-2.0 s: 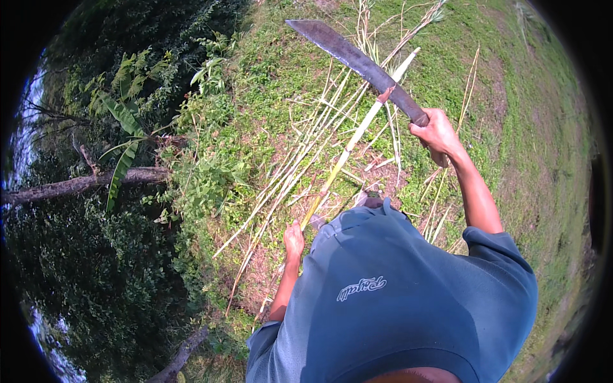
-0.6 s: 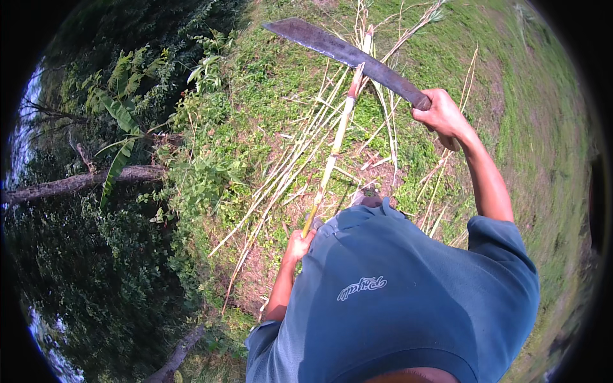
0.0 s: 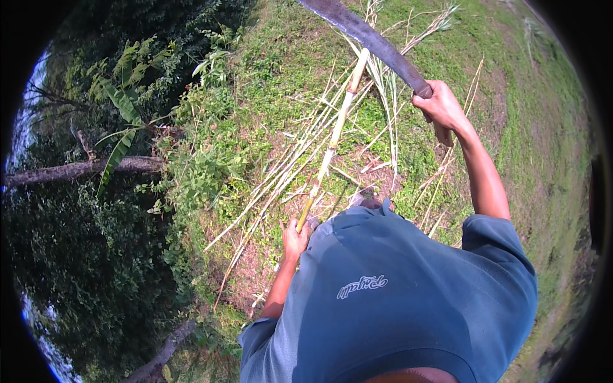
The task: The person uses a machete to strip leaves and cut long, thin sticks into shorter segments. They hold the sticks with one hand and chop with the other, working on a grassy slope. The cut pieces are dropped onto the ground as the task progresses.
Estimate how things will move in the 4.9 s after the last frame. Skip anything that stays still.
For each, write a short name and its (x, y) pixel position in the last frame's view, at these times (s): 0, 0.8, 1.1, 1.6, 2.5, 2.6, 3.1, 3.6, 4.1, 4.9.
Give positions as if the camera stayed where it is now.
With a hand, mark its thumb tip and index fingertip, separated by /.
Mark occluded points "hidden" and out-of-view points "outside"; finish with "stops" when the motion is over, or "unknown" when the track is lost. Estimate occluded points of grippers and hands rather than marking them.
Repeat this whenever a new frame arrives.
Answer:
machete: (375, 44) (356, 52) (358, 55) (348, 75) (350, 47) (346, 47) (340, 60) (345, 69) (350, 83) (363, 68)
yellow-green cane stalk with trimmed tip: (321, 174) (320, 182) (318, 191) (316, 189) (303, 178) (309, 178) (291, 176) (305, 180) (310, 186) (317, 184)
left hand: (307, 222)/(301, 228) (303, 240)/(298, 248) (300, 246)/(296, 253) (299, 245)/(294, 253) (288, 229)/(291, 238) (287, 227)/(292, 237) (283, 228)/(285, 226) (284, 224)/(289, 235) (294, 225)/(290, 237) (292, 219)/(286, 237)
right hand: (414, 102)/(419, 103) (398, 97)/(400, 98) (400, 106)/(405, 109) (395, 122)/(400, 123) (386, 100)/(390, 101) (385, 100)/(389, 102) (381, 109)/(381, 109) (383, 119)/(387, 120) (388, 126)/(393, 127) (394, 124)/(397, 126)

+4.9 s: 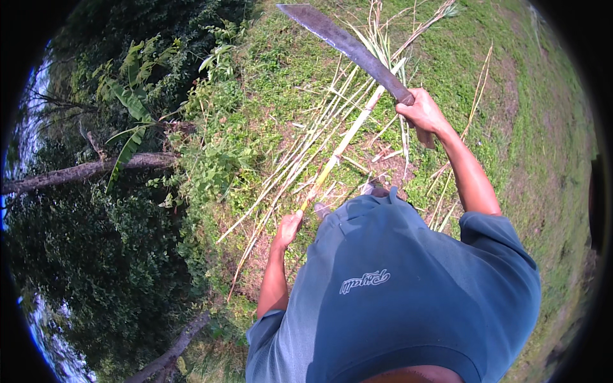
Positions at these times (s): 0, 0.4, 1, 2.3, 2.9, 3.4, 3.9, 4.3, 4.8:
machete: (362, 56) (361, 71) (368, 71) (320, 140) (334, 130) (320, 163) (323, 141) (332, 135) (349, 108)
yellow-green cane stalk with trimmed tip: (324, 174) (328, 177) (334, 180) (344, 180) (346, 180) (345, 177) (347, 191) (342, 186) (345, 180)
left hand: (299, 211)/(294, 229) (305, 208)/(300, 226) (315, 198)/(310, 216) (332, 181)/(330, 203) (335, 180)/(335, 202) (332, 181)/(336, 199) (346, 193)/(341, 198) (348, 194)/(339, 204) (350, 192)/(340, 204)
right hand: (397, 111)/(401, 113) (397, 124)/(402, 126) (389, 139)/(394, 141) (367, 183)/(364, 174) (368, 185)/(372, 184) (369, 187)/(370, 181) (368, 182)/(366, 176) (370, 183)/(369, 177) (367, 168)/(370, 165)

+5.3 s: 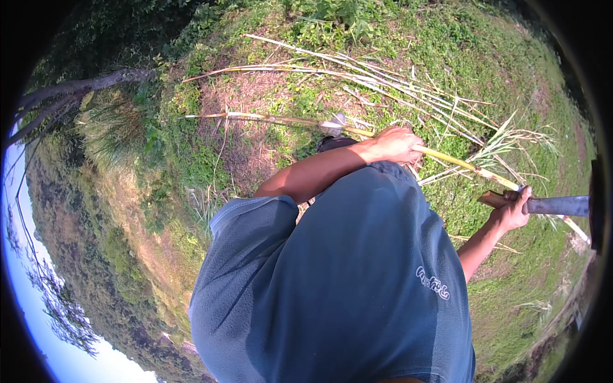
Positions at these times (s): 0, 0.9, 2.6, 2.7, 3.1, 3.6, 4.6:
machete: (556, 205) (584, 239) hidden hidden (537, 236) (513, 194) (507, 276)
yellow-green cane stalk with trimmed tip: (407, 146) (401, 146) (422, 173) (436, 168) (446, 162) (441, 159) (500, 186)
left hand: (418, 156)/(412, 151) (310, 131)/(310, 124) (315, 143)/(308, 141) (340, 142)/(333, 140) (447, 176)/(439, 165) (416, 179)/(417, 173) (413, 164)/(402, 157)
right hand: (528, 187)/(522, 189) (578, 221)/(575, 222) unknown

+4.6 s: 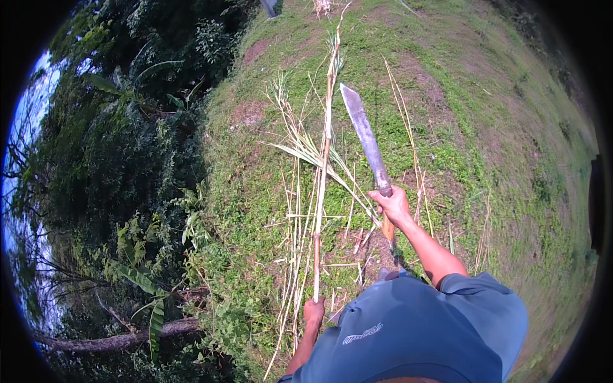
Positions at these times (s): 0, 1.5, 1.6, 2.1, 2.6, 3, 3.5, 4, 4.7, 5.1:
machete: (370, 148) (403, 221) (415, 229) (486, 290) (453, 339) (482, 270) (439, 248) (430, 274) (411, 262) (349, 220)
yellow-green cane stalk with trimmed tip: (324, 172) (379, 207) (388, 205) (420, 208) (421, 195) (447, 177) (398, 141) stops
cane stalk with dry sheaths and leafy top: (309, 220) (309, 220) (309, 220) (309, 220) (309, 220) (309, 220) (309, 220) (309, 220) (287, 244) (236, 226)
left hand: (324, 297)/(322, 306) (387, 240)/(393, 248) (400, 238)/(408, 246) (419, 207)/(426, 213) (426, 232)/(428, 246) (443, 165)/(444, 174) (291, 317)/(288, 324) (308, 314)/(309, 317) (309, 281)/(309, 285) (285, 316)/(283, 323)
right hand: (371, 193)/(376, 195) (390, 269)/(399, 268) (399, 275)/(407, 272) (447, 341)/(448, 335) (430, 359)/(431, 363) (453, 299)/(453, 303) (439, 271)/(444, 273) (430, 293)/(434, 297) (411, 283)/(417, 286) (361, 246)/(365, 247)

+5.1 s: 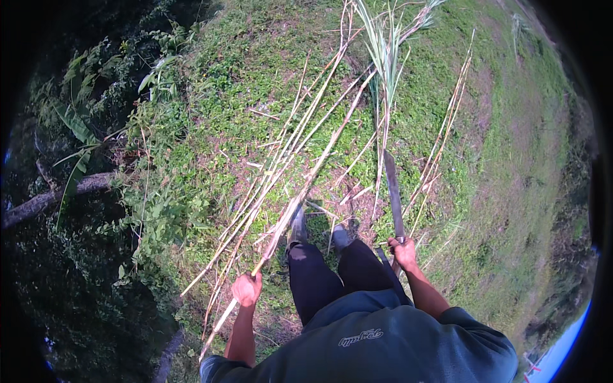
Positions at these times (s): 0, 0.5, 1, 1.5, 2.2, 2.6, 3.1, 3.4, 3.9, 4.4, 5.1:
machete: (395, 201) (394, 171) (397, 170) (329, 246) (288, 335) (279, 346) (280, 312) (268, 328) (258, 350) (336, 263) (340, 235)
cane stalk with dry sheaths and leafy top: (314, 172) (367, 249) (312, 271) (304, 305) (290, 328) (274, 342) (271, 336) (268, 335) (260, 323) (272, 361) (288, 364)
left hand: (259, 272)/(252, 278) (296, 379)/outside (278, 369)/(273, 373) (302, 354)/(294, 355) (282, 375)/(278, 376) outside outside outside (266, 382)/outside outside outside
right hand: (391, 238)/(392, 242) (372, 189)/(369, 189) (374, 205)/(371, 207) (362, 282)/(363, 280) (340, 334)/(343, 331) (321, 349)/(325, 348) (315, 327)/(316, 323) (311, 337)/(313, 335) (302, 355)/(302, 354) (334, 282)/(332, 282) (319, 254)/(319, 250)

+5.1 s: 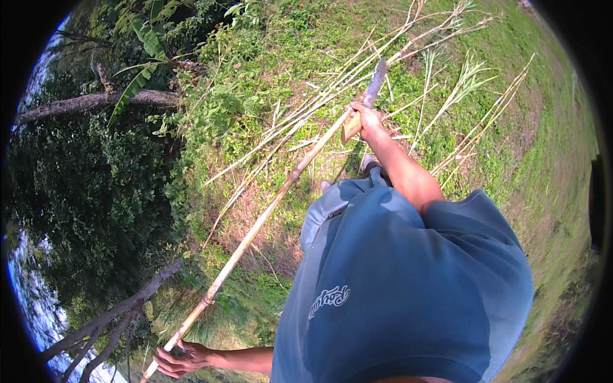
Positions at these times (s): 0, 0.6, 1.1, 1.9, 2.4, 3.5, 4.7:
machete: (372, 91) (299, 60) (390, 85) (385, 70) (327, 104) (288, 140) (286, 115)
cane stalk with dry sheaths and leafy top: (292, 179) (264, 113) (269, 127) (267, 146) (272, 161) (275, 165) (276, 178)
left hand: (173, 336)/(158, 348) (201, 164)/(200, 156) (186, 210)/(205, 184) (146, 337)/(166, 327) (154, 344)/(174, 335) (161, 360)/(186, 354) (170, 351)/(187, 342)
right hand: (352, 102)/(353, 103) (292, 104)/(298, 102) (403, 128)/(410, 110) (395, 101)/(393, 100) (374, 126)/(377, 127) (353, 145)/(349, 141) (359, 145)/(363, 144)

